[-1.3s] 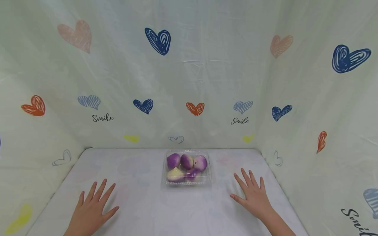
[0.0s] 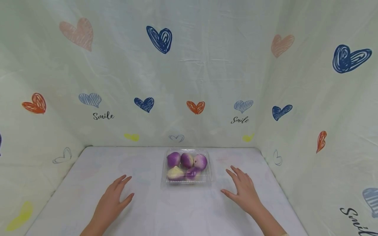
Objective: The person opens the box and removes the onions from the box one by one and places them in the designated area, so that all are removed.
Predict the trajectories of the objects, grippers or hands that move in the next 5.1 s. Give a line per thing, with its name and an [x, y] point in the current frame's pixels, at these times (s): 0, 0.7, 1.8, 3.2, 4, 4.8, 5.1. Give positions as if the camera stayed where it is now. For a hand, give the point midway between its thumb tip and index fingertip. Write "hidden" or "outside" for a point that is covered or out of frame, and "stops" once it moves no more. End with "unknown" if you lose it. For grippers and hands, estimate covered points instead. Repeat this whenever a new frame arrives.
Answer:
purple and cream onion: [175, 174] [175, 174] [175, 174] [182, 179] [186, 182] stops
left hand: [128, 188] [141, 185] [156, 182] [167, 192] [173, 197] stops
right hand: [223, 182] [208, 180] [178, 184] [177, 195] [180, 200] stops

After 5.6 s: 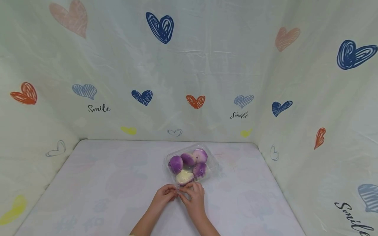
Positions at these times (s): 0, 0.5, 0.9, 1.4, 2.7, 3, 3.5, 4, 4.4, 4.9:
purple and cream onion: [185, 177] [185, 177] [185, 176] [185, 177] [185, 177] [185, 176] [184, 177] [183, 177] [180, 178] [173, 178]
left hand: [174, 193] [175, 193] [174, 192] [176, 193] [176, 194] [174, 196] [174, 193] [172, 190] [168, 189] [158, 186]
right hand: [175, 195] [175, 194] [175, 193] [176, 192] [178, 192] [178, 190] [177, 190] [173, 191] [175, 190] [183, 190]

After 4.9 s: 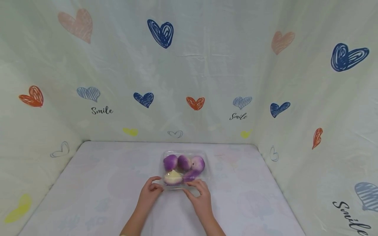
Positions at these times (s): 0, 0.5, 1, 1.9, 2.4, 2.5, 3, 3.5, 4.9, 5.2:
clear plastic clamshell box: [185, 170] [178, 171] [172, 171] [171, 168] stops
purple and cream onion: [173, 178] [165, 178] [158, 176] [157, 172] [157, 172] [157, 172] [156, 171] [155, 169] stops
left hand: [159, 186] [149, 184] [140, 180] [140, 174] [139, 178] [138, 180] [140, 185] [151, 190] [178, 199] [178, 199]
right hand: [183, 189] [189, 189] [190, 191] [190, 192] [188, 192] [188, 192] [185, 194] [180, 195] stops

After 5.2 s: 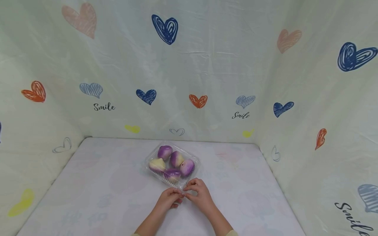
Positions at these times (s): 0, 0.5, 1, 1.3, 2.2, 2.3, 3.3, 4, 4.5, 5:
clear plastic clamshell box: [172, 165] [172, 165] [172, 165] [172, 165] [173, 165] [173, 165] [172, 168] [172, 172] [173, 175] [173, 177]
purple and cream onion: [157, 166] [157, 165] [157, 165] [157, 166] [158, 164] [158, 164] [156, 168] [157, 176] [158, 181] [159, 188]
left hand: [180, 197] [179, 196] [179, 196] [178, 196] [178, 196] [178, 196] [167, 191] [141, 182] [148, 184] [151, 189]
right hand: [181, 195] [180, 195] [180, 194] [179, 195] [179, 194] [179, 194] [186, 188] [197, 181] [203, 172] [206, 158]

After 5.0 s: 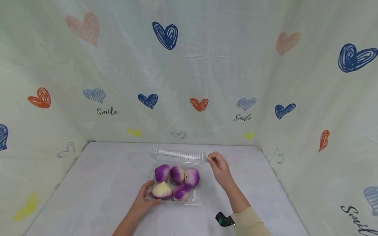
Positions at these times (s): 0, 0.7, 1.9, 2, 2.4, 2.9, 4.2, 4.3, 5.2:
right hand: [207, 161] [205, 144] [200, 135] [199, 134] [199, 134] [199, 136] [181, 160] [179, 162] [162, 188]

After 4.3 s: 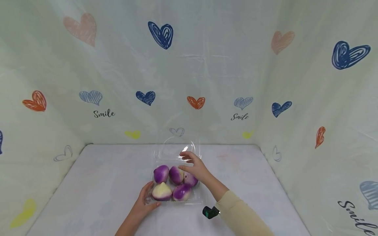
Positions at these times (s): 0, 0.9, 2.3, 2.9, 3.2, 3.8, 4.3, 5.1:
purple and cream onion: [161, 192] [161, 191] [161, 191] [163, 190] [166, 187] [180, 176] [193, 171] [209, 163]
right hand: [177, 161] [161, 188] [158, 194] [161, 191] [164, 189] [179, 179] [194, 172] [209, 165]

